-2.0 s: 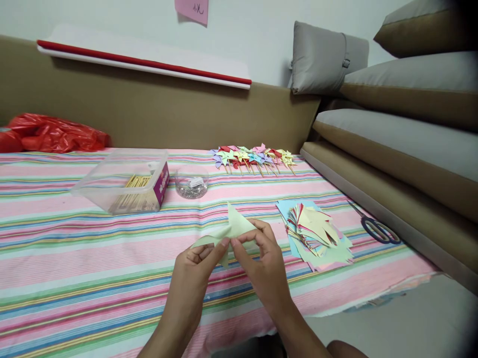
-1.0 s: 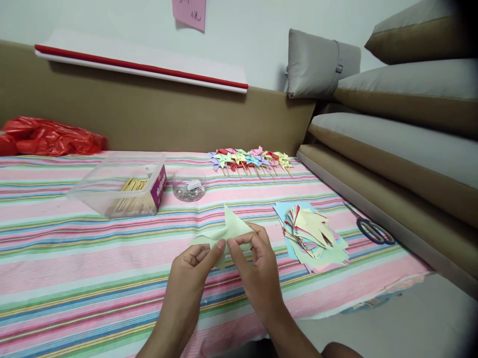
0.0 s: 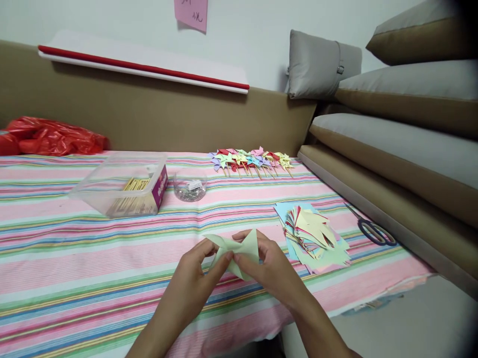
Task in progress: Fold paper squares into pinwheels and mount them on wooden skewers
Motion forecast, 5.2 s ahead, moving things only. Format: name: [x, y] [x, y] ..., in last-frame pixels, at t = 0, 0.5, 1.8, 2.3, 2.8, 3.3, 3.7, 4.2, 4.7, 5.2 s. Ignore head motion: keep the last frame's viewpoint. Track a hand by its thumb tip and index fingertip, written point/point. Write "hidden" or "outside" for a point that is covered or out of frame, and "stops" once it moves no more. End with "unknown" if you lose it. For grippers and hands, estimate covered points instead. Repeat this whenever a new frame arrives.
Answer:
light green paper pinwheel: [235, 251] [231, 237] [226, 236] [226, 235] [227, 236] [228, 236] [228, 239] [231, 238] [219, 237] [194, 251]
left hand: [232, 252]/[233, 260] [233, 245]/[234, 239] [230, 244]/[221, 258] [231, 244]/[219, 260] [233, 246]/[215, 264] [227, 241]/[202, 266] [230, 246]/[208, 269] [231, 245]/[226, 242] [218, 240]/[208, 257] [190, 249]/[179, 269]
right hand: [235, 254]/[231, 250] [236, 238]/[229, 236] [237, 243]/[237, 249] [235, 244]/[237, 249] [233, 246]/[234, 252] [233, 245]/[238, 236] [233, 246]/[229, 246] [235, 240]/[230, 240] [226, 238]/[221, 239] [204, 188]/[201, 193]

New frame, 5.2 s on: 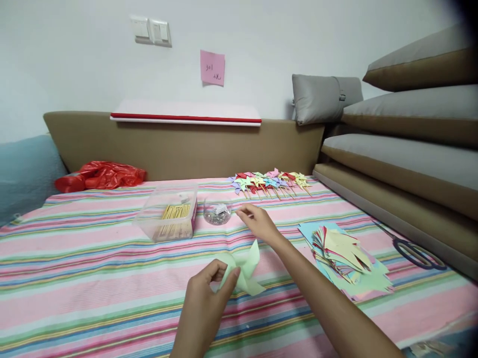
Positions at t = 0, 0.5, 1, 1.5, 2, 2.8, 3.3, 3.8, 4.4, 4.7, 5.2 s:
light green paper pinwheel: [240, 270] [202, 260] [208, 260] [206, 259] [235, 261] [247, 259] [260, 260] [266, 265] [266, 265] [266, 264] [271, 265]
small metal pin: hidden hidden hidden [228, 207] [290, 268] [291, 266] [275, 269] [271, 276] [270, 273] hidden hidden
left hand: [238, 267]/[230, 286] [200, 260]/[190, 281] [206, 259]/[193, 282] [201, 259]/[194, 280] [235, 263]/[224, 280] [249, 260]/[242, 273] [260, 264]/[256, 274] [268, 268]/[265, 277] [269, 270]/[262, 284] [271, 270]/[262, 284] [278, 276]/[270, 281]
right hand: [238, 212]/[235, 216] [208, 213]/[210, 208] [207, 213]/[209, 209] [230, 209]/[231, 209] [301, 269]/[290, 262] [297, 271]/[287, 267] [279, 272]/[278, 274] [276, 276]/[273, 279] [275, 275]/[271, 278] [276, 274]/[273, 277] [278, 272]/[277, 275]

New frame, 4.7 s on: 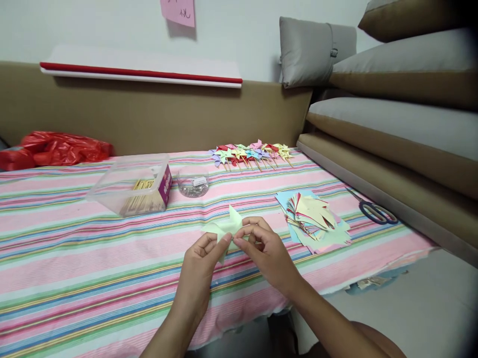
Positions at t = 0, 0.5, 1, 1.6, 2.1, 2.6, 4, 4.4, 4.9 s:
light green paper pinwheel: [229, 230] [233, 230] [233, 231] [236, 232] [235, 233] [237, 241] [244, 265] stops
left hand: [232, 235]/[224, 248] [238, 240]/[231, 245] [237, 238]/[234, 242] [234, 238]/[235, 237] [233, 238]/[234, 240] [229, 245]/[237, 241] [225, 265]/[243, 258] [223, 267]/[242, 260] [218, 262]/[240, 255]
right hand: [237, 238]/[235, 241] [239, 237]/[239, 239] [239, 236]/[245, 237] [239, 235]/[241, 218] [238, 236]/[240, 238] [243, 240]/[241, 239] [253, 256]/[248, 256] stops

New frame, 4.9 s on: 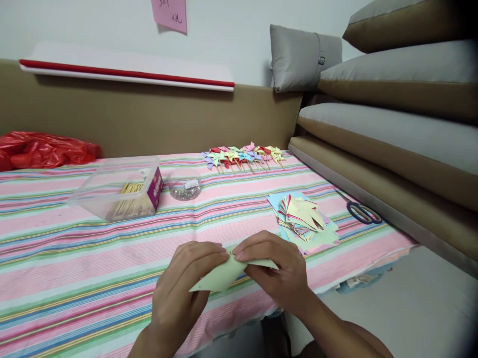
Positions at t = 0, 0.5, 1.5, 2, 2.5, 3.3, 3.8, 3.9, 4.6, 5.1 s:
light green paper pinwheel: [230, 267] [226, 258] [213, 217] [208, 210] [216, 206] [250, 195] [231, 216] [232, 213] [244, 226] [245, 231]
wooden skewer: hidden hidden hidden hidden hidden [215, 215] [219, 225] [221, 219] [230, 228] [234, 229]
left hand: [207, 267]/[228, 260] [216, 260]/[227, 255] [133, 175]/[130, 178] unknown
right hand: [242, 259]/[236, 262] [232, 258]/[230, 259] [214, 213]/[213, 219] [209, 207]/[207, 214] [216, 203]/[216, 212] [248, 199]/[242, 197] [236, 215]/[231, 211] [238, 210]/[231, 206] [248, 217]/[247, 217] [249, 219]/[250, 220]

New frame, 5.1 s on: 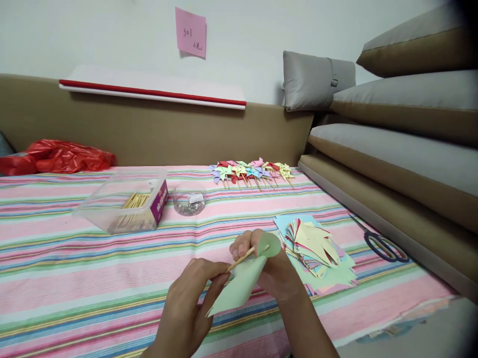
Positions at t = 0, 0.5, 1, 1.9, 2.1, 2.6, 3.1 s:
light green paper pinwheel: [249, 272] [251, 277] [249, 273] [250, 274] [250, 273] [250, 271] [236, 249]
left hand: [218, 277]/[232, 273] [217, 281]/[232, 275] [216, 278]/[230, 275] [214, 285]/[228, 273] [212, 283]/[226, 272] [210, 278]/[225, 271] [212, 272]/[222, 265]
right hand: [254, 259]/[254, 258] [259, 259]/[257, 262] [255, 263]/[255, 258] [258, 262]/[256, 257] [258, 258]/[255, 255] [258, 254]/[252, 247] [243, 235]/[238, 224]

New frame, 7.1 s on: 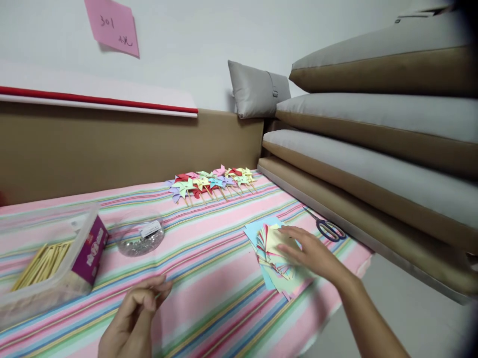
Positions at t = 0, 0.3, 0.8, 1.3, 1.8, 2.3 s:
pale yellow paper square: [279, 242] [278, 241] [278, 241] [302, 222] [218, 282] [189, 280]
right hand: [278, 243]/[275, 230] [277, 255]/[271, 240] [282, 251]/[274, 246] [314, 229]/[302, 220] [240, 264]/[225, 267] [215, 312]/[200, 307]

